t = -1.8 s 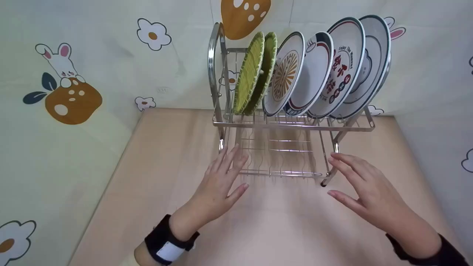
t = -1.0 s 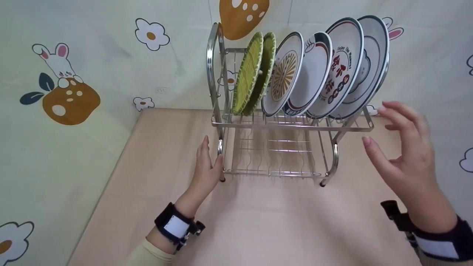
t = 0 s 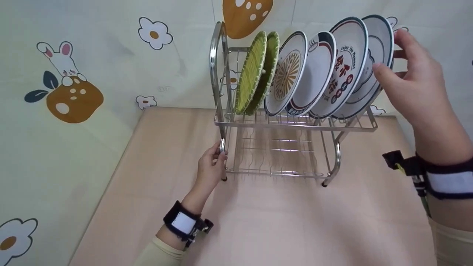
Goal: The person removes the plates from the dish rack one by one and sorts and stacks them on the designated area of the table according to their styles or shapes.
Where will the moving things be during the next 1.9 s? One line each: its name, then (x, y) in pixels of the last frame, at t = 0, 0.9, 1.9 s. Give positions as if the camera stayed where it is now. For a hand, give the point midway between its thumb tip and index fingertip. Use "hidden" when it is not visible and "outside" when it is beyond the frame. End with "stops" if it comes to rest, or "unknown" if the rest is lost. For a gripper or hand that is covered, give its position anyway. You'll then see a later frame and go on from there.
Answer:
white plate with blue rim and black characters: (369, 67) (370, 68) (382, 56)
right hand: (381, 48) (387, 52) (420, 42)

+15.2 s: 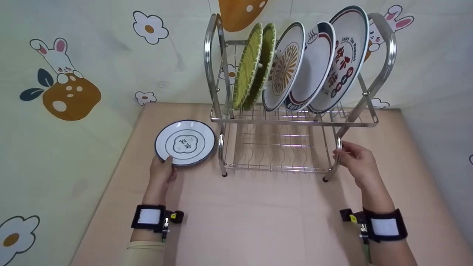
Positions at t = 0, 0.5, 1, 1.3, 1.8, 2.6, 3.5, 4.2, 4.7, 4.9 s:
left hand: (163, 157) (164, 163) (159, 160) (159, 161) (160, 147) (214, 143) (219, 147) stops
right hand: (335, 147) (335, 148) (335, 148) (335, 148) (335, 148) (336, 147) (336, 148) (346, 143) (403, 133) (407, 129)

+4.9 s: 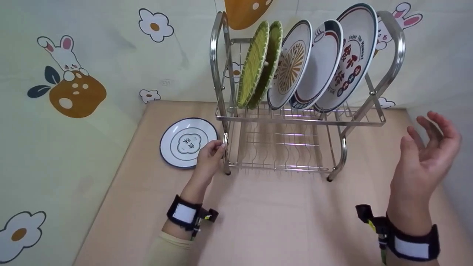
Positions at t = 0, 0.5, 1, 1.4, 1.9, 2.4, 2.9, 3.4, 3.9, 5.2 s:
white plate with red characters and teal-red rim: (351, 60) (351, 60) (351, 60) (351, 60) (351, 60) (350, 59) (355, 52) (369, 49) (389, 45) hidden
right hand: (415, 129) (388, 106) (365, 75) (361, 53) (363, 45) (364, 43) (381, 32) (403, 29) (444, 36) unknown

